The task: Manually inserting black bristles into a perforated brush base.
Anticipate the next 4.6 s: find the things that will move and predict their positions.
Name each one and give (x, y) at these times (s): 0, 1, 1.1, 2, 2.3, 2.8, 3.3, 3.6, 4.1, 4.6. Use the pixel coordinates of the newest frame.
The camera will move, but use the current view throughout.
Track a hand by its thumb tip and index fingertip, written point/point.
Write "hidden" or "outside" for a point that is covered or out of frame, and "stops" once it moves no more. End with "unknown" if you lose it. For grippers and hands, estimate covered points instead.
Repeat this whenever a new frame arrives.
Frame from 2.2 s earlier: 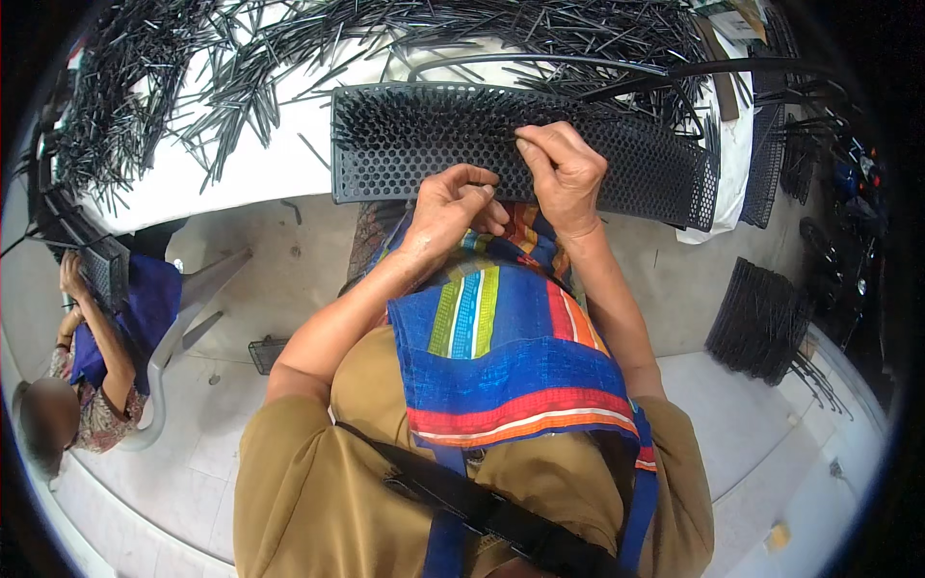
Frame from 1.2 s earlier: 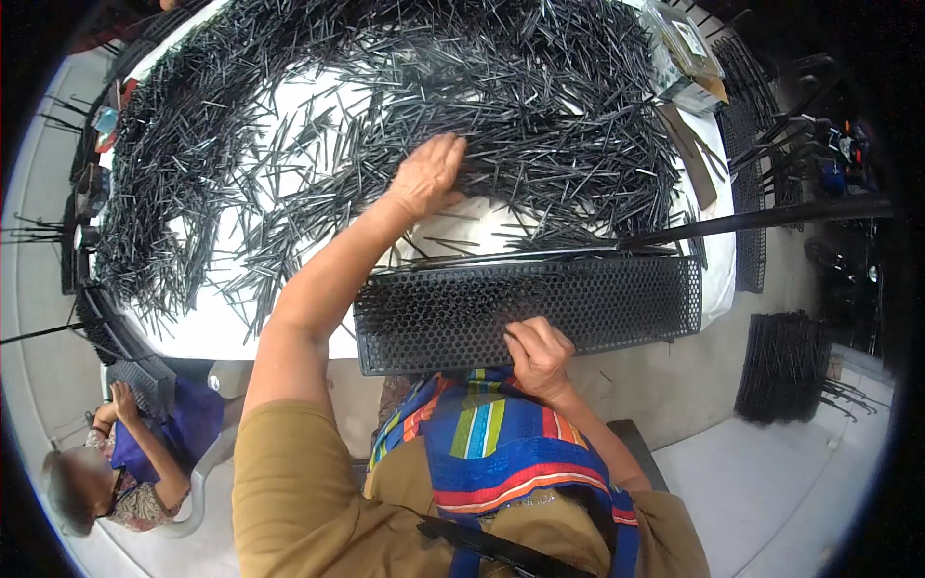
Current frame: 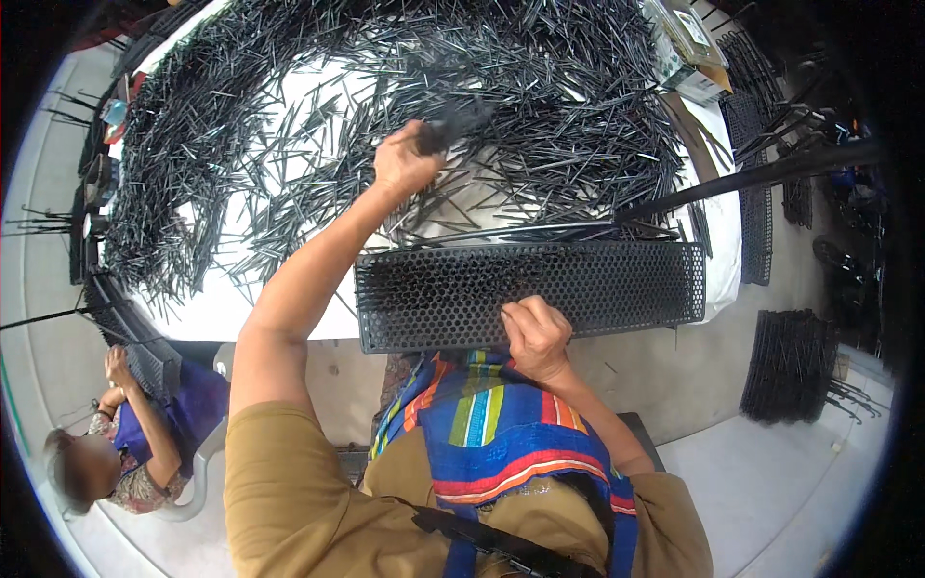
bundle of black bristles: (441, 133) (340, 168) (304, 167) (328, 156) (352, 183) (336, 207) (348, 192) (335, 190) (385, 328) (442, 404)
left hand: (443, 154)/(431, 132) (319, 132)/(322, 135) (294, 138)/(295, 139) (357, 174)/(346, 158) (369, 199)/(347, 184) (359, 199)/(328, 183) (339, 178)/(339, 160) (326, 166)/(330, 162) (408, 352)/(416, 317) (458, 420)/(457, 403)
right hand: (510, 315)/(511, 311) (392, 195)/(395, 179) (419, 215)/(421, 209) (335, 127)/(331, 152) (344, 144)/(336, 164) (312, 180)/(316, 184) (361, 160)/(349, 166) (346, 166)/(339, 174) (347, 274)/(344, 252) (491, 327)/(468, 320)

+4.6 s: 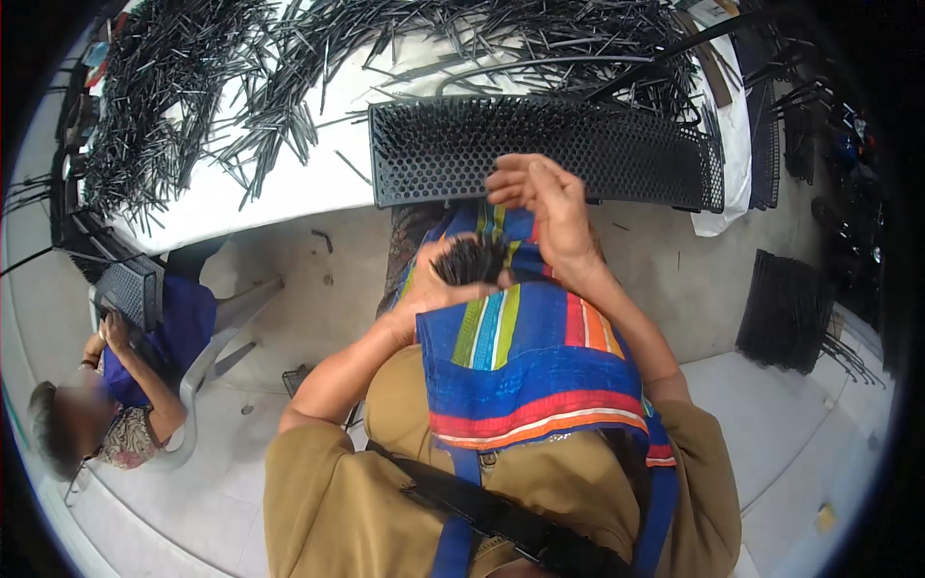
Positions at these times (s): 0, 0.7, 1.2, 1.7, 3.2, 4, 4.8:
bundle of black bristles: (470, 263) (449, 229) (446, 230) (432, 255) (402, 223) stops
left hand: (489, 282)/(488, 261) (478, 247)/(477, 226) (468, 247)/(463, 225) (452, 279)/(450, 261) (423, 232)/(421, 213) (423, 225)/(423, 218) (429, 226)/(427, 216)
right hand: (531, 164)/(501, 162) (480, 217)/(479, 218) (472, 216)/(472, 220) (471, 165)/(468, 161) (405, 172)/(409, 166) (419, 141)/(420, 133) (414, 155)/(412, 147)

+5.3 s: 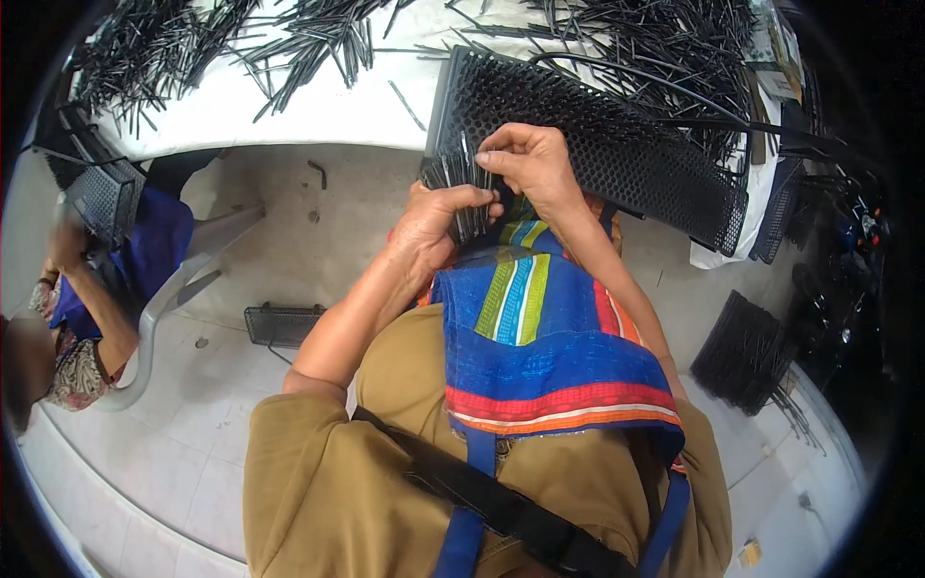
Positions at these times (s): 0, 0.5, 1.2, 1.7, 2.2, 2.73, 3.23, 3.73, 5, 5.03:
bundle of black bristles: (460, 181) (456, 182) (462, 185) (467, 189) (469, 187) (479, 188) (474, 187) (479, 187) (501, 221) (502, 222)
left hand: (489, 194)/(486, 179) (482, 193)/(481, 189) (489, 204)/(491, 191) (491, 208)/(493, 198) (495, 208)/(493, 197) (506, 208)/(507, 192) (500, 201)/(500, 197) (504, 204)/(504, 203) (511, 251)/(516, 229) (511, 252)/(517, 232)
right hand: (479, 159)/(480, 152) (528, 108)/(532, 99) (530, 149)/(529, 135) (527, 146)/(522, 135) (507, 113)/(505, 104) (506, 174)/(508, 174) (563, 119)/(561, 108) (543, 127)/(543, 117) (507, 181)/(501, 164) (507, 192)/(498, 175)

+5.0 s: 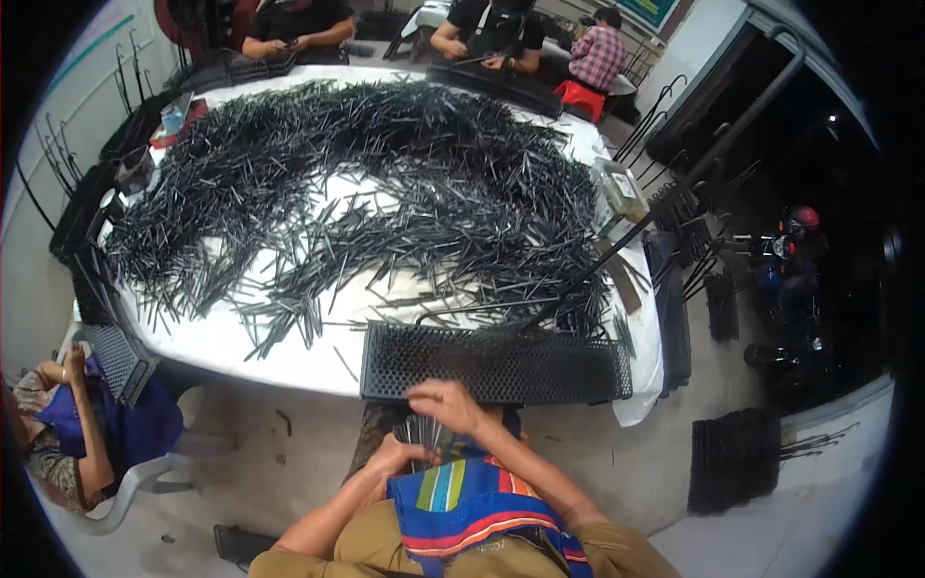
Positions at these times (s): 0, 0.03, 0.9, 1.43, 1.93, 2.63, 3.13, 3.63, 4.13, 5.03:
bundle of black bristles: (419, 436) (420, 438) (427, 432) (420, 430) (413, 427) (410, 422) (412, 422) (413, 419) (418, 415) (424, 416)
few black bristles: hidden hidden hidden hidden (446, 430) (451, 356) (432, 362) hidden hidden hidden
left hand: (430, 456)/(432, 441) (430, 457)/(433, 443) (446, 449)/(447, 443) (438, 446)/(440, 441) (430, 439)/(430, 432) (429, 430)/(429, 425) (432, 431)/(433, 428) (430, 425)/(432, 422) (437, 420)/(438, 417) (443, 422)/(443, 424)
right hand: (413, 405)/(410, 396) (415, 413)/(410, 404) (453, 432)/(450, 435) (443, 428)/(447, 433) (445, 412)/(444, 416) (445, 360)/(446, 354) (435, 366)/(435, 359) (433, 366)/(431, 359) (436, 396)/(434, 391) (452, 364)/(449, 358)

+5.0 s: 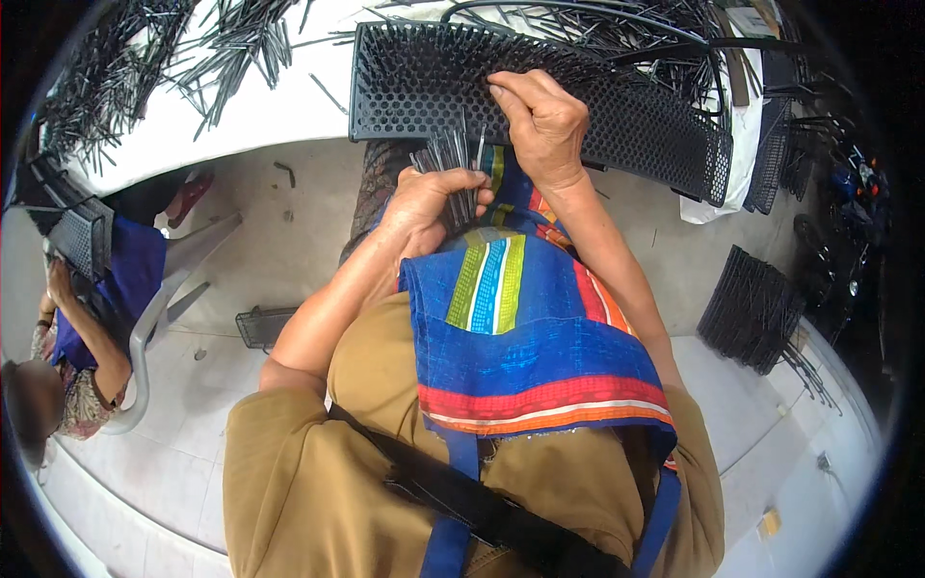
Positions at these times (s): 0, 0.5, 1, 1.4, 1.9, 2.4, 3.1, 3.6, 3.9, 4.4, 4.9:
right hand: (503, 87)/(498, 77) (505, 87)/(502, 74) (493, 129)/(497, 109) (486, 155)/(486, 150) (534, 75)/(540, 66) (495, 128)/(501, 115) (530, 85)/(534, 79) (518, 91)/(524, 84) (501, 130)/(502, 125) (518, 75)/(525, 69) (491, 100)/(495, 84)

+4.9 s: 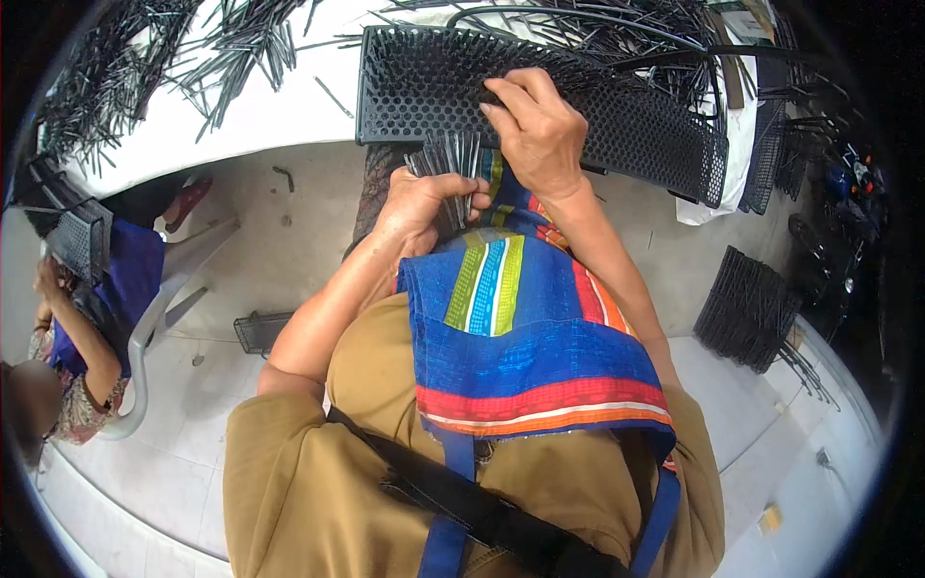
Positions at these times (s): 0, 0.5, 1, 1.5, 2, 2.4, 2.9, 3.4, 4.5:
bundle of black bristles: (447, 168) (434, 169) (443, 170) (436, 168) (420, 178) (395, 164) (402, 175) (392, 179) (361, 174)
few black bristles: hidden (492, 155) (524, 92) (497, 88) hidden hidden hidden hidden hidden
left hand: (473, 183)/(476, 177) (467, 180)/(467, 172) (472, 183)/(473, 181) (466, 184)/(464, 175) (445, 194)/(446, 180) (427, 178)/(430, 169) (433, 191)/(436, 169) (428, 196)/(429, 177) (393, 178)/(396, 172)
right hand: (492, 105)/(496, 90) (508, 124)/(505, 120) (529, 96)/(530, 87) (508, 91)/(508, 85) (507, 118)/(509, 102) (471, 144)/(472, 135) (437, 149)/(444, 142) (432, 153)/(435, 156) (430, 129)/(427, 130)

